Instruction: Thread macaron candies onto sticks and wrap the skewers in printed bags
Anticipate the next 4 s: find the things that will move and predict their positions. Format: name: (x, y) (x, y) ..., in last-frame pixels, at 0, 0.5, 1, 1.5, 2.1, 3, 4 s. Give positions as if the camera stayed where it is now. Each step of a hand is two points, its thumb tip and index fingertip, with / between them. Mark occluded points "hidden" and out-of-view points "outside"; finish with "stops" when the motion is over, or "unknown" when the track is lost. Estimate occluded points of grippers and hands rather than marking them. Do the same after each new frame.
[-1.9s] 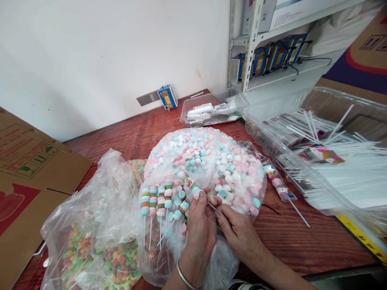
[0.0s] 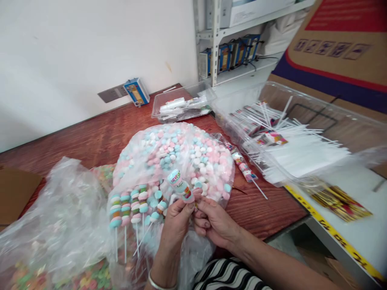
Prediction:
macaron candy skewer in printed wrapper: (183, 190) (174, 189) (190, 192) (190, 191) (213, 190) (200, 181) (208, 201)
gold twist tie: (239, 191) (239, 191) (242, 191) (242, 193) (203, 206) (200, 197) (193, 194)
left hand: (195, 201)/(198, 197) (187, 198)/(188, 197) (184, 200)/(185, 201) (182, 200)/(183, 198) (196, 202)/(201, 203) (199, 193)/(200, 193) (197, 200)/(200, 200)
right hand: (195, 198)/(194, 205) (240, 192)/(237, 189) (252, 194)/(251, 200) (248, 196)/(246, 199) (206, 205)/(207, 215) (205, 193)/(204, 200) (198, 203)/(203, 206)

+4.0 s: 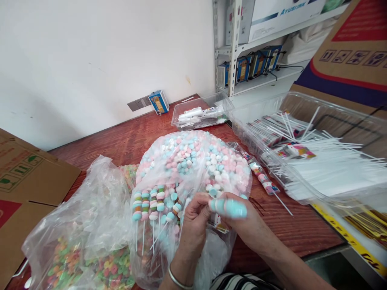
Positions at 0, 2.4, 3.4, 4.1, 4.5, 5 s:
clear printed wrapper bag: hidden hidden hidden hidden (198, 200) (196, 210)
stack of printed wrapper bags: (219, 223) (219, 223) (200, 210) (202, 215) (186, 231) (186, 231)
left hand: (213, 204)/(215, 206) (180, 237)/(179, 225) (184, 236)/(187, 228) (229, 267)/(231, 260) (208, 213)/(213, 206) (192, 206)/(192, 199)
right hand: (214, 207)/(219, 212) (254, 209)/(257, 213) (216, 216)/(216, 213) (222, 213)/(222, 215) (209, 199)/(203, 202) (200, 203)/(197, 204)

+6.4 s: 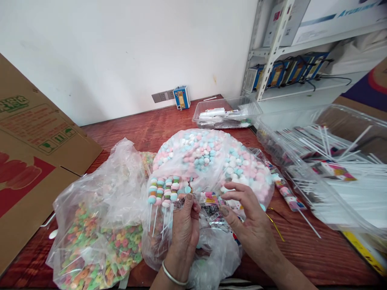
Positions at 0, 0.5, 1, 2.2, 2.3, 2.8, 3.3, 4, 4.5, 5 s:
macaron candy skewer: hidden hidden (184, 206) (208, 208) (211, 208) (210, 212) (202, 215) (200, 217) (199, 210) (198, 212)
clear printed wrapper bag: (200, 200) (197, 203) (136, 211) (169, 202) (169, 203) (177, 205) (178, 201) (183, 200) (187, 198) (186, 194)
left hand: (192, 193)/(188, 199) (195, 197)/(193, 199) (128, 205)/(132, 211) (166, 197)/(165, 199) (166, 197)/(166, 200) (176, 199)/(175, 204) (182, 193)/(180, 193) (185, 190)/(186, 194) (186, 190)/(192, 195) (185, 188)/(193, 193)
right hand: (221, 204)/(221, 198) (215, 205)/(206, 208) (171, 230)/(168, 233) unknown

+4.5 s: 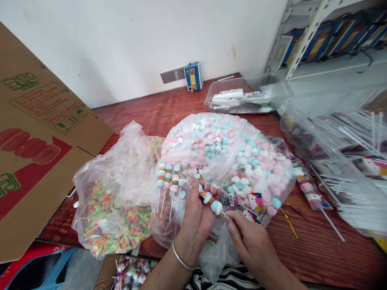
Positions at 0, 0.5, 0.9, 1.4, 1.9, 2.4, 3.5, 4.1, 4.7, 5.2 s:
macaron candy skewer: (207, 198) (207, 201) (209, 197) (209, 196) (208, 193) (211, 193) (208, 185) (215, 179) (209, 176) (223, 192)
clear printed wrapper bag: (196, 185) (196, 182) (200, 186) (200, 187) (198, 185) (205, 184) (210, 188) (216, 182) (211, 179) (224, 196)
left hand: (195, 177)/(201, 183) (195, 176)/(203, 182) (195, 176)/(200, 173) (192, 173)/(198, 179) (194, 170)/(197, 173) (201, 174)/(208, 175) (213, 178)/(217, 178) (227, 187)/(231, 182) (221, 186)/(222, 188) (232, 202)/(235, 203)
right hand: (228, 219)/(225, 225) (224, 218)/(223, 227) (224, 212)/(224, 223) (224, 218)/(224, 227) (228, 215)/(225, 207) (227, 206)/(226, 217) (226, 207)/(223, 217) (233, 199)/(230, 211) (226, 201)/(223, 205) (233, 205)/(238, 226)

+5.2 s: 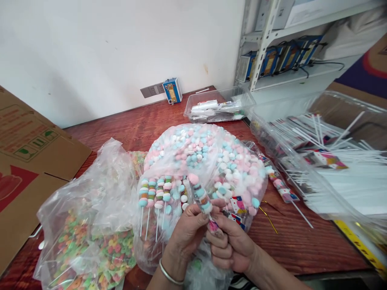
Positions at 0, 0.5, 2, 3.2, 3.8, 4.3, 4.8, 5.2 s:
macaron candy skewer: (204, 201) (201, 193) (224, 198) (221, 182) (222, 182) (213, 220) (220, 239) (231, 212)
clear printed wrapper bag: (205, 205) (204, 197) (223, 199) (221, 184) (221, 184) (214, 218) (220, 239) (235, 213)
gold twist tie: (270, 220) (270, 220) (218, 212) (214, 199) (216, 198) (222, 198) (236, 206) (251, 214)
left hand: (211, 211)/(215, 211) (212, 207)/(212, 209) (213, 210)/(219, 203) (211, 198)/(211, 197) (212, 200)/(214, 196) (205, 210)/(210, 205) (189, 239)/(239, 247) (221, 225)/(224, 206)
right hand: (213, 213)/(222, 233) (216, 209)/(216, 218) (224, 213)/(221, 223) (219, 201)/(216, 208) (216, 197)/(218, 204) (229, 202)/(226, 211) (227, 213)/(229, 224) (240, 216)/(235, 200)

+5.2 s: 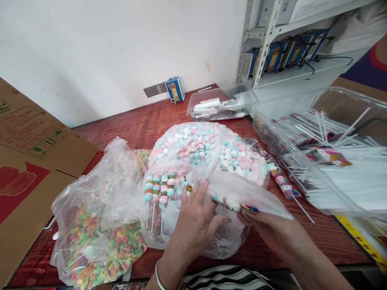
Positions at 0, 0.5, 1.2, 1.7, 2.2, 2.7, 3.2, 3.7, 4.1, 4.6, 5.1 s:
macaron candy skewer: (233, 205) (247, 226) (182, 216) hidden hidden hidden hidden hidden hidden hidden hidden
clear printed wrapper bag: (236, 205) (255, 223) (184, 221) hidden hidden hidden hidden hidden hidden hidden hidden
stack of printed wrapper bags: hidden hidden hidden hidden (224, 224) (236, 217) (199, 218) (201, 216) (202, 216) (205, 219) (205, 219)
clear printed wrapper bag: hidden hidden hidden hidden hidden hidden hidden hidden (202, 215) (193, 191) (188, 197)
gold twist tie: (251, 207) (275, 220) (191, 236) hidden hidden hidden hidden hidden hidden hidden hidden
left hand: (224, 218)/(226, 201) (233, 242)/(249, 239) (183, 215)/(189, 202) unknown
right hand: (241, 208)/(237, 194) (278, 217)/(276, 222) (199, 234)/(198, 245) (234, 203)/(226, 191) (202, 255)/(205, 264) (236, 215)/(231, 202) (208, 218)/(203, 219) (218, 215)/(208, 199) (217, 206)/(205, 199) (205, 194)/(207, 194) (200, 194)/(207, 203)

